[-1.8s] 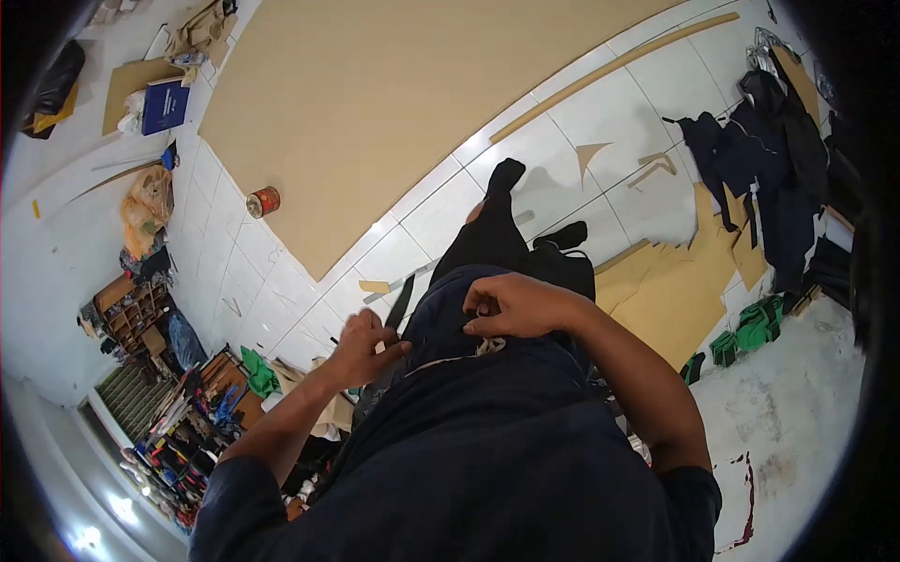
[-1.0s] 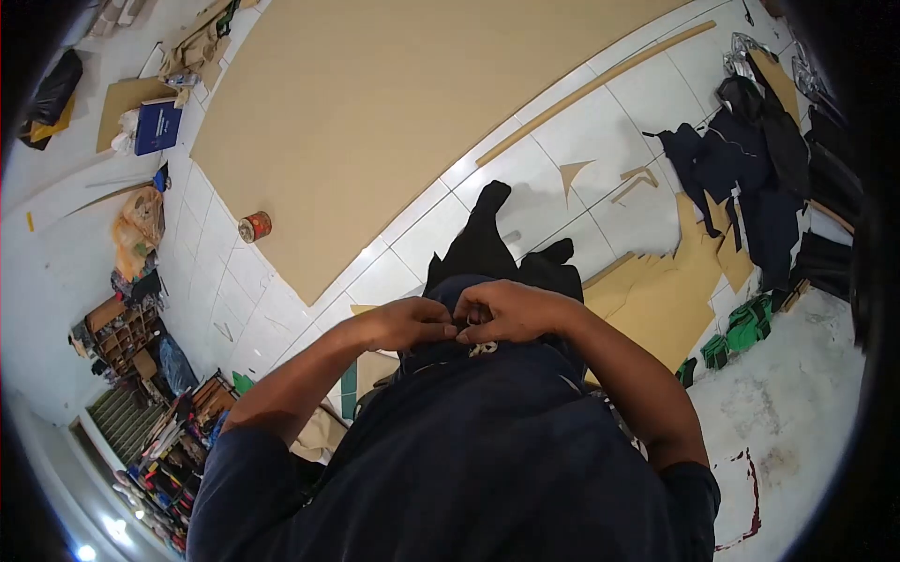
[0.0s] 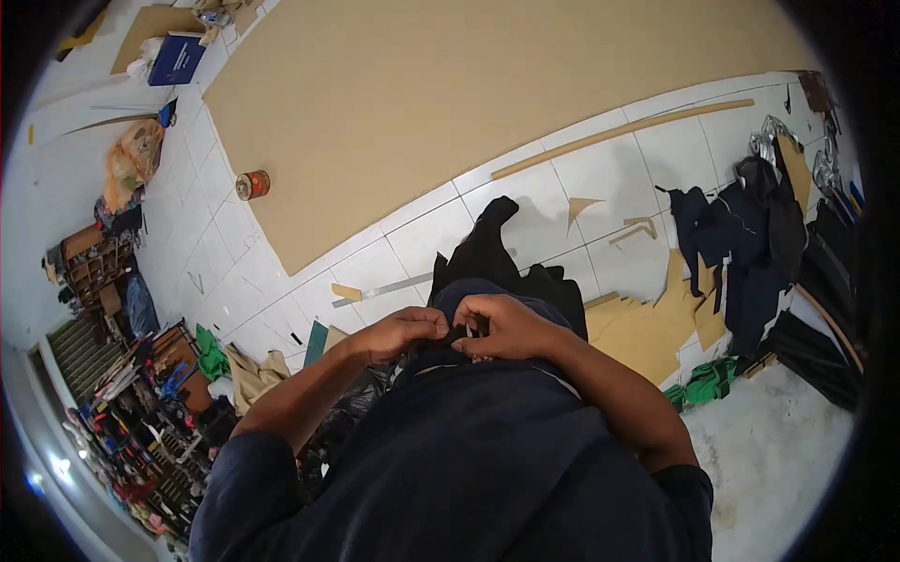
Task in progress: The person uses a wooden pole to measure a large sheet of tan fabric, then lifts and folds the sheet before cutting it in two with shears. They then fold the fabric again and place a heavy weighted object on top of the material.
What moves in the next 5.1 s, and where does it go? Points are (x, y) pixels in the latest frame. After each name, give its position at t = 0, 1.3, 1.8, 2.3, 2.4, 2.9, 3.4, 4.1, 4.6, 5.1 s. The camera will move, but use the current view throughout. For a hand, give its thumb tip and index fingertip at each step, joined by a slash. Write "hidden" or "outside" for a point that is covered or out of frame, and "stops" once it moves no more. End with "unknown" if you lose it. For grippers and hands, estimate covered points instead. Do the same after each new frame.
left hand: (441, 330)/(440, 339) (427, 328)/(426, 339) (425, 315)/(431, 326) (429, 316)/(434, 326) (434, 324)/(439, 332) (428, 313)/(439, 316) (421, 316)/(429, 324) (421, 331)/(427, 329) (423, 342)/(433, 338) (449, 352)/(452, 352)
right hand: (459, 349)/(464, 331) (445, 352)/(452, 329) (468, 340)/(467, 315) (473, 337)/(478, 321) (472, 341)/(473, 323) (499, 340)/(498, 320) (470, 341)/(479, 327) (463, 353)/(462, 332) (462, 358)/(455, 335) (487, 364)/(481, 343)

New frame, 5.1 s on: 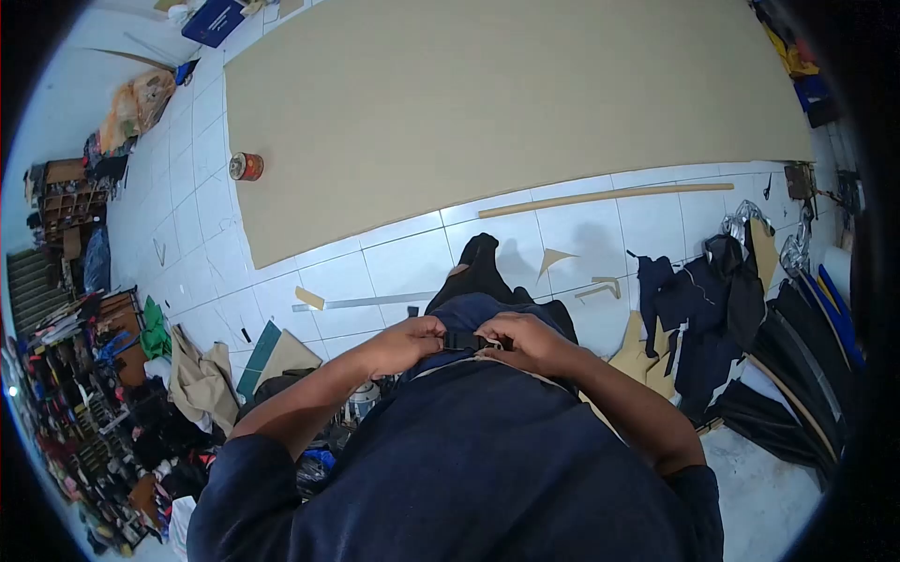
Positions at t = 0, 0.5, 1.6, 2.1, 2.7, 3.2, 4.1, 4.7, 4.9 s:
left hand: (443, 346)/(445, 347) (478, 368)/(480, 370) (431, 330)/(427, 327) (414, 314)/(401, 314) (404, 343)/(409, 323) (388, 354)/(388, 351) (609, 307)/(597, 309) (751, 232)/(741, 227) (784, 203)/(773, 198)
right hand: (485, 357)/(480, 337) (512, 383)/(502, 361) (432, 350)/(438, 327) (435, 324)/(443, 324) (438, 304)/(447, 308) (449, 286)/(451, 287) (675, 411)/(670, 412) (761, 345)/(757, 340) (786, 315)/(782, 310)

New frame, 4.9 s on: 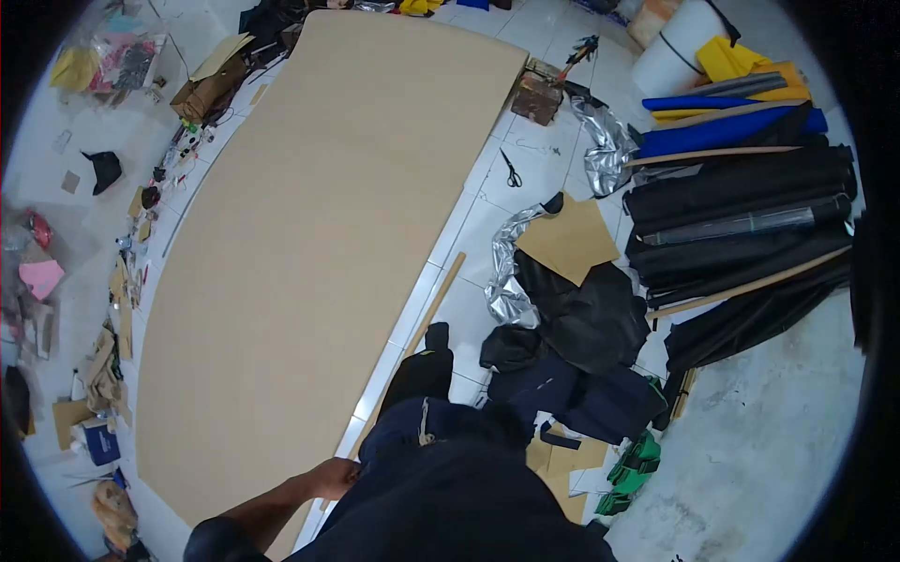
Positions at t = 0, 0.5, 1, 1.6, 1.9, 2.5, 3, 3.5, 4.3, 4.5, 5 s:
large tan fabric sheet: (292, 260) (292, 260) (292, 260) (292, 260) (397, 190) (411, 179) (413, 179) (411, 183) (411, 188) (409, 185) (376, 203)
left hand: (364, 492)/(359, 487) (433, 384)/(438, 385) (545, 219)/(536, 226) (433, 229)/(422, 234) (421, 242)/(406, 253) (422, 244)/(406, 255) (415, 265)/(413, 279) (413, 268)/(419, 273) (413, 269)/(418, 272) (415, 268)/(419, 272) (416, 255)/(405, 272)
right hand: (527, 509)/(522, 501) (613, 283)/(614, 287) (569, 152)/(572, 157) (492, 125)/(498, 128) (487, 107)/(491, 113) (459, 138)/(463, 143) (484, 112)/(480, 118) (469, 133)/(468, 135) (474, 151)/(477, 155) (475, 151)/(479, 156) (452, 165)/(449, 154)

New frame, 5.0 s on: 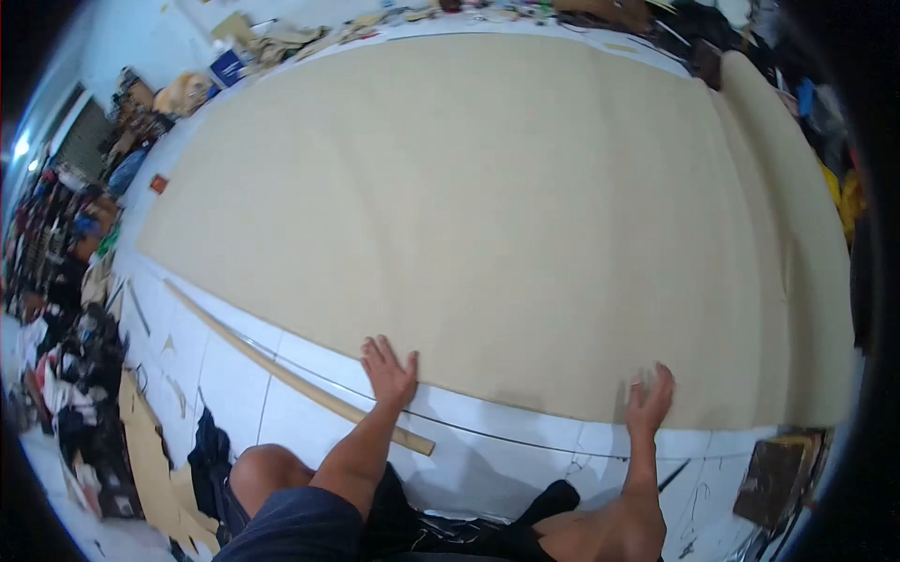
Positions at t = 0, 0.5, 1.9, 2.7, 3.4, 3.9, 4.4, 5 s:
long tan pole: (274, 367) (277, 367) (324, 335) (621, 203) (351, 284) (292, 392) (319, 378) (319, 378)
black shears: (672, 478) (672, 478) (672, 478) (672, 478) (672, 478) (672, 478) (661, 494) (619, 477)
left hand: (414, 355)/(378, 339) (341, 382)/(312, 396) (345, 377)/(330, 378) unknown
right hand: (637, 382)/(659, 365) (616, 397)/(633, 381) (518, 425)/(511, 394) (628, 369)/(649, 349) (499, 424)/(495, 393) (541, 444)/(546, 433) (628, 505)/(636, 514) (574, 535)/(573, 533)

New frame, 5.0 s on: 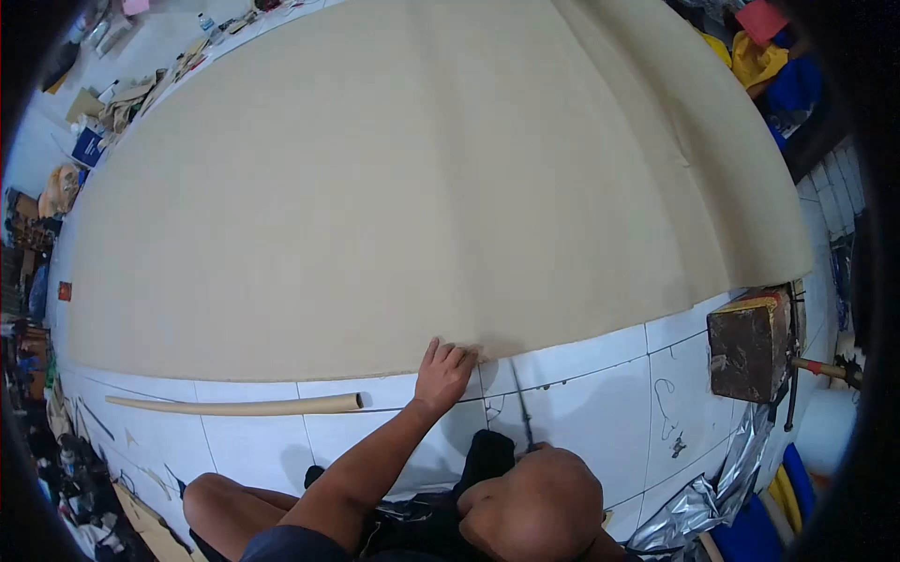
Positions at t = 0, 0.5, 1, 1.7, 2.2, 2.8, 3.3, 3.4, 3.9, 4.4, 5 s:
large tan fabric sheet: (366, 183) (391, 242) (393, 238) (397, 235) (381, 183) stops
black shears: (526, 417) (505, 403) (491, 395) (486, 376) (482, 358) (477, 318) (471, 291) (469, 279) (472, 240) (470, 284) (471, 285)
left hand: (468, 365)/(473, 350) (472, 366)/(473, 354) (474, 362)/(474, 358) (471, 366)/(473, 361) (465, 395)/(464, 363) stops
right hand: (525, 481)/(525, 479) (502, 432)/(502, 444) (481, 428)/(490, 439) (477, 408)/(485, 421) (473, 390)/(482, 405) (467, 344)/(476, 366) (459, 310)/(471, 340) (460, 298)/(467, 331) (461, 255)/(470, 287) (463, 305)/(477, 334) (465, 306)/(474, 336)

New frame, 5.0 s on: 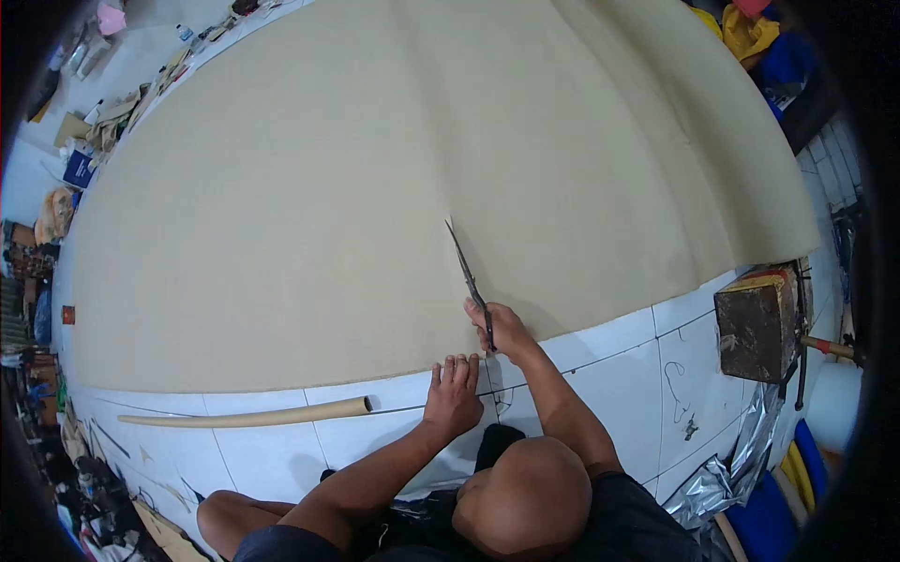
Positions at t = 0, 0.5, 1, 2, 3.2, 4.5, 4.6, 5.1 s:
black shears: (471, 284) (469, 271) (456, 247) (445, 197) (420, 114) (418, 97) (418, 97) (407, 60)
left hand: (472, 398)/(471, 357) (471, 399)/(471, 357) (471, 400)/(471, 357) (478, 387)/(486, 350) (490, 386)/(485, 347) (442, 190)/(405, 167) (441, 191)/(405, 166) (443, 193)/(407, 175)
right hand: (467, 302)/(479, 332) (462, 287)/(472, 313) (445, 260)/(459, 290) (435, 215)/(447, 239) (411, 119)/(422, 144) (411, 108)/(419, 124) (411, 108)/(419, 125) (401, 69)/(412, 83)

